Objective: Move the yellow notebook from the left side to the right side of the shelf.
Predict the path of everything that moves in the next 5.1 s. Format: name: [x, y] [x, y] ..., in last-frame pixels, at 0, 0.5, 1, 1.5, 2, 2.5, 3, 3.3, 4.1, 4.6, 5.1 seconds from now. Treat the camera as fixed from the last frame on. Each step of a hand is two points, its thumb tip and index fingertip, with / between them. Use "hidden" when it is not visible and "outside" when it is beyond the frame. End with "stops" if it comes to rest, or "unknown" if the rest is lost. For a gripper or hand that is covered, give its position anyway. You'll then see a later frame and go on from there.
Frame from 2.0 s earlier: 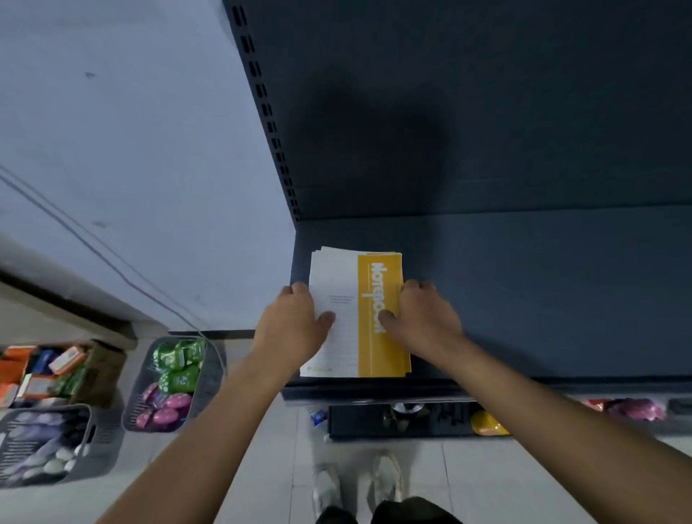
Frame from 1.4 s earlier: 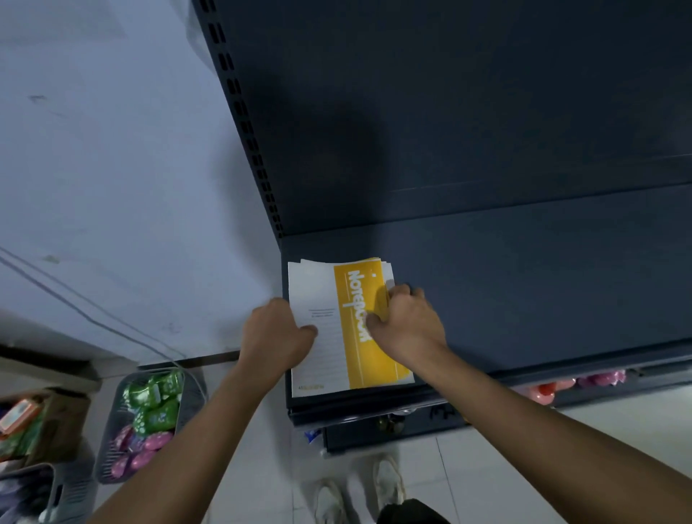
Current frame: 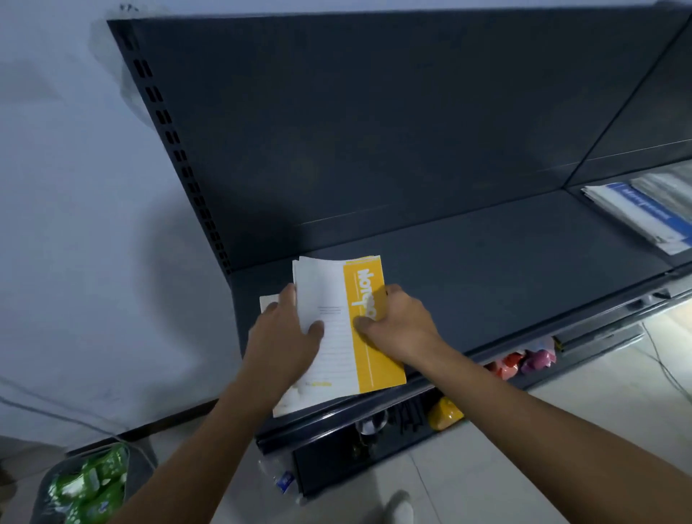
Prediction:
yellow and white notebooks: [344, 326] [495, 305] [640, 298] outside outside outside outside outside outside outside outside
left hand: [317, 316]/[297, 282] [493, 292]/[474, 256] [652, 284]/[631, 253] outside outside outside outside outside outside outside outside
right hand: [358, 317]/[376, 300] [524, 297]/[545, 280] [678, 294]/outside outside outside outside outside outside outside outside outside

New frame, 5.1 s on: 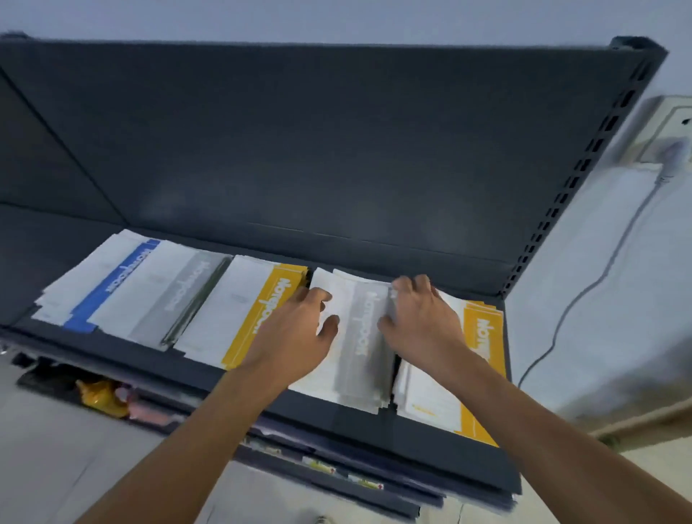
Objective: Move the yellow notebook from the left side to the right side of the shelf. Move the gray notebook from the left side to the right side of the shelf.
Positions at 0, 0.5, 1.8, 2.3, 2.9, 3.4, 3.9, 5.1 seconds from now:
left hand: [335, 312]/[330, 292] [67, 330]/[73, 320] outside outside outside outside outside outside
right hand: [386, 310]/[396, 286] [95, 323]/[100, 293] outside outside outside outside outside outside

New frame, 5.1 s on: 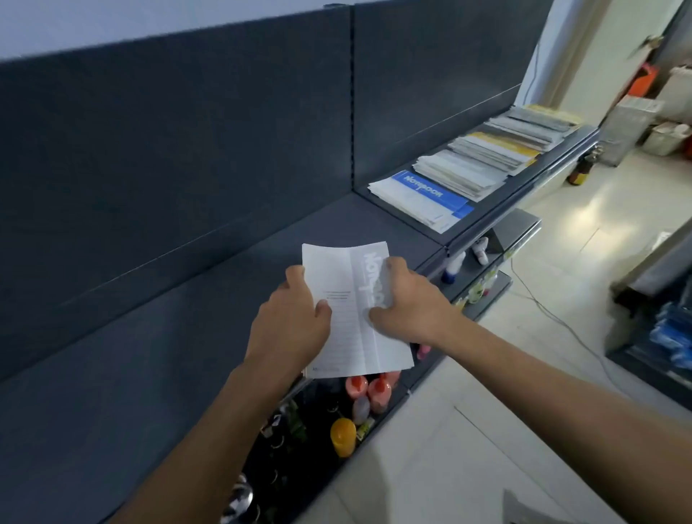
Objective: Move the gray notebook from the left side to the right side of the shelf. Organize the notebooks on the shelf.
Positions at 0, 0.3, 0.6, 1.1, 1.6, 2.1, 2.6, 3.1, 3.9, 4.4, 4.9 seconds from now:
gray and white notebooks: [351, 310] [441, 271] [484, 243] [530, 198] [545, 173] [500, 161] [473, 163] stops
stack of blue and white notebooks: [421, 199] [421, 199] [421, 199] [421, 199] [421, 199] [421, 199] [421, 199] [421, 199] [420, 203] [420, 152] [429, 165]
left hand: [322, 295]/[304, 271] [416, 251]/[400, 226] [464, 223]/[449, 200] [509, 180]/[499, 167] [526, 162]/[509, 150] [484, 157]/[465, 149] [460, 162]/[447, 155] [435, 185]/[416, 185] [409, 195]/[399, 198] [419, 161]/[411, 150] [426, 162]/[409, 153]
right hand: [367, 308]/[385, 274] [459, 271]/[476, 251] [503, 243]/[518, 228] [545, 193]/[555, 181] [557, 173]/[554, 153] [507, 160]/[498, 142] [477, 165]/[468, 150] [463, 157]/[446, 142] [423, 185]/[423, 175] [436, 147]/[435, 134] [442, 162]/[444, 147]

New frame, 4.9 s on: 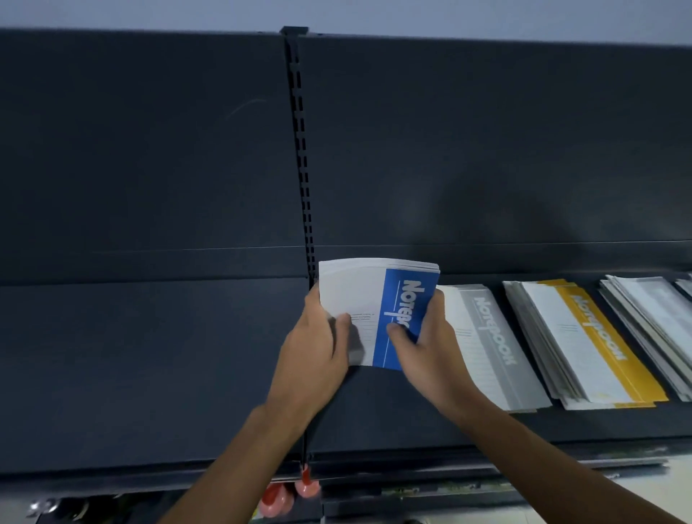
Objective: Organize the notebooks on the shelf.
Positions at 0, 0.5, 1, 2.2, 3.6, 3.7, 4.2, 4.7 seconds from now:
gray and white notebooks: [484, 345] [484, 345] [484, 345] [502, 346] [494, 333] [488, 340] stops
stack of blue and white notebooks: [374, 313] [363, 347] [366, 353] [344, 353] stops
stack of gray and white notebooks: [484, 347] [484, 347] [484, 347] [508, 344] [495, 335] [488, 342] [485, 347] [485, 347]
left hand: [343, 313]/[332, 283] [337, 324]/[318, 320] [359, 314]/[343, 295] [488, 313]/[452, 317] [458, 311]/[432, 310] [454, 316]/[428, 320] [484, 296]/[455, 270] [562, 320]/[533, 304]
right hand: [395, 322]/[406, 302] [383, 329]/[395, 322] [396, 316]/[405, 292] [500, 329]/[512, 286] [498, 319]/[494, 299] [490, 325]/[494, 313] [521, 312]/[527, 286] [610, 328]/[603, 312]

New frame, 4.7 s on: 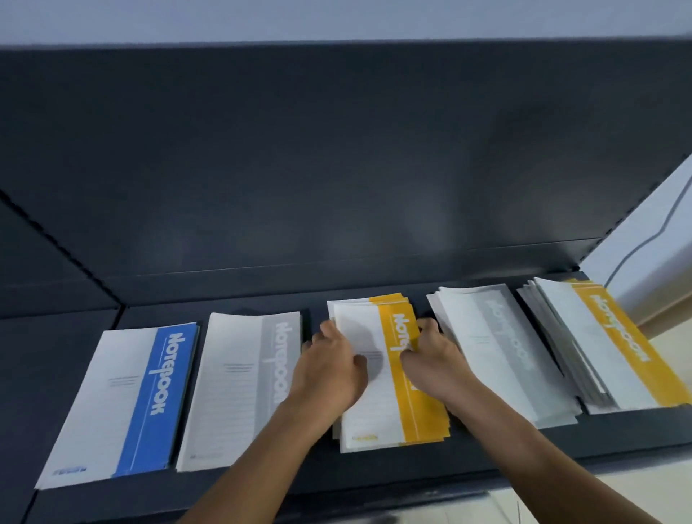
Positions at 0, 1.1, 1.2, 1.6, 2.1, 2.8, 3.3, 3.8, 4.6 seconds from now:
stack of yellow and white notebooks: [387, 371] [400, 333] [397, 336] [398, 335] [395, 345] [384, 367] [370, 368] stops
stack of gray and white notebooks: [503, 351] [503, 351] [503, 351] [503, 351] [503, 351] [503, 351] [488, 357] [480, 362] [517, 307]
left hand: [356, 349]/[335, 330] [371, 346]/[358, 300] [367, 353]/[358, 303] [369, 350]/[354, 304] [362, 353]/[347, 284] [349, 347]/[330, 329] [478, 344]/[452, 307] [485, 321]/[433, 310] [525, 323]/[526, 269]
right hand: [409, 353]/[411, 334] [431, 344]/[440, 323] [430, 349]/[436, 326] [427, 345]/[439, 320] [425, 355]/[430, 326] [411, 354]/[415, 350] [507, 338]/[519, 317] [530, 354]/[525, 328] [547, 325]/[582, 292]

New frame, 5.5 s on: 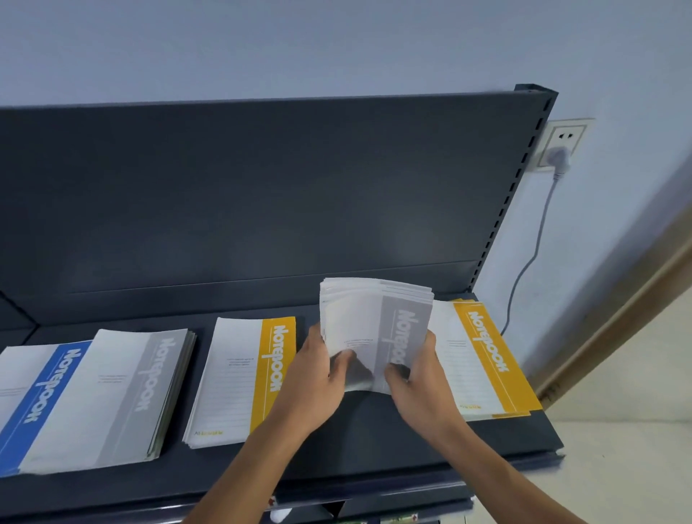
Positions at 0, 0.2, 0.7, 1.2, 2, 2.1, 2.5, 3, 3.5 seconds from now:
yellow and white notebooks: [479, 358] [479, 358] [479, 358] [464, 357] [483, 338] [484, 313] [481, 328] [473, 329] [461, 366]
stack of gray and white notebooks: [372, 335] [369, 346] [366, 365] [354, 366] stops
stack of yellow and white notebooks: [479, 360] [479, 360] [479, 360] [460, 361] [475, 339] [475, 311] [474, 323] [466, 325] [457, 368]
left hand: [351, 348]/[339, 328] [350, 338]/[328, 334] [347, 345]/[325, 309] [452, 346]/[433, 317] [468, 325]/[455, 314] [469, 314]/[459, 291] [464, 338]/[448, 278] [462, 339]/[450, 301] [452, 349]/[429, 342]
right hand: [387, 362]/[405, 329] [398, 355]/[398, 321] [389, 350]/[400, 326] [479, 352]/[496, 332] [500, 340]/[515, 317] [500, 323]/[519, 296] [500, 329]/[519, 297] [494, 342]/[512, 311] [481, 363]/[485, 351]

